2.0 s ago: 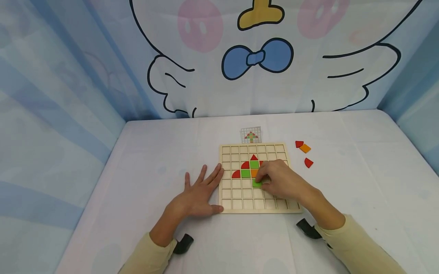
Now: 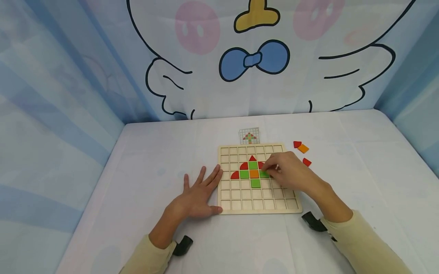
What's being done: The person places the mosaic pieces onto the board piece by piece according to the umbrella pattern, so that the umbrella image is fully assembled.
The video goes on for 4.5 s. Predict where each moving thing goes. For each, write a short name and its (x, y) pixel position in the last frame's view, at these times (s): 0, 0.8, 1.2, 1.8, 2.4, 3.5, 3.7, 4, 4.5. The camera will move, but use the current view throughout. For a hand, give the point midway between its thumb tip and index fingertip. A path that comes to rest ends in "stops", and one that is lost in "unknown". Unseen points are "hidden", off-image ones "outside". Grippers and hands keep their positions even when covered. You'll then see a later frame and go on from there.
orange square tile: (303, 148) (303, 149) (303, 149) (302, 153) (303, 155) (271, 172) (266, 177) (261, 187) (258, 194)
right hand: (265, 171) (292, 152) (303, 150) (304, 153) (304, 155) (272, 172) (267, 178) (261, 188) (259, 195)

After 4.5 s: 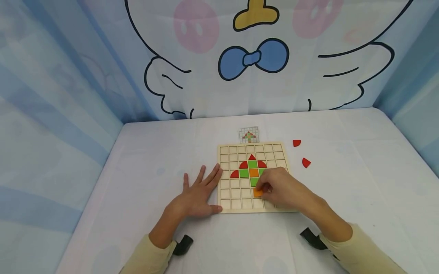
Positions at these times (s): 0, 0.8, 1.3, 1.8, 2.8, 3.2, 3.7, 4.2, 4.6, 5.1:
red quarter-circle tile: (296, 143) (296, 143) (296, 143) (296, 143) (296, 143) (297, 143) (297, 146) (297, 147) (294, 151) (283, 164)
right hand: (259, 193) (258, 194) (258, 193) (259, 192) (296, 143) (297, 143) (297, 145) (298, 147) (294, 150) (282, 164)

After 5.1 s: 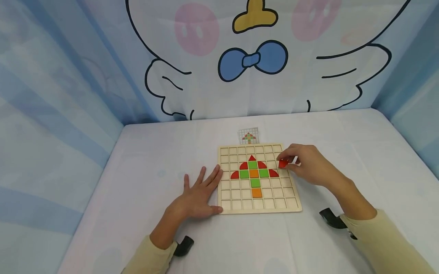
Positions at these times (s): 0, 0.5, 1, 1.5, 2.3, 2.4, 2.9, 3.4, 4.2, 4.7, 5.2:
red quarter-circle tile: (283, 164) (270, 182) (260, 192) (259, 200) (258, 203) stops
right hand: (282, 164) (270, 181) (259, 193) (258, 199) (257, 201) (257, 202) (258, 203) (257, 202) (278, 175) (301, 163) (303, 164)

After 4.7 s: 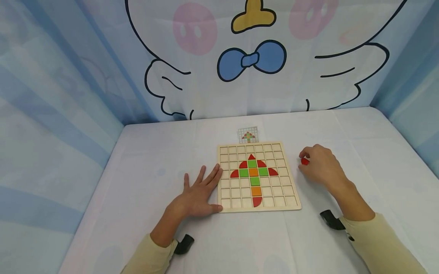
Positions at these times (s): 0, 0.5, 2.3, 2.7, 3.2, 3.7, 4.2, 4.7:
red quarter-circle tile: (305, 161) (305, 161) (267, 182) (256, 190) (249, 199) (246, 203) (246, 202) hidden
right hand: (301, 162) (302, 163) (268, 183) (258, 191) (250, 201) stops

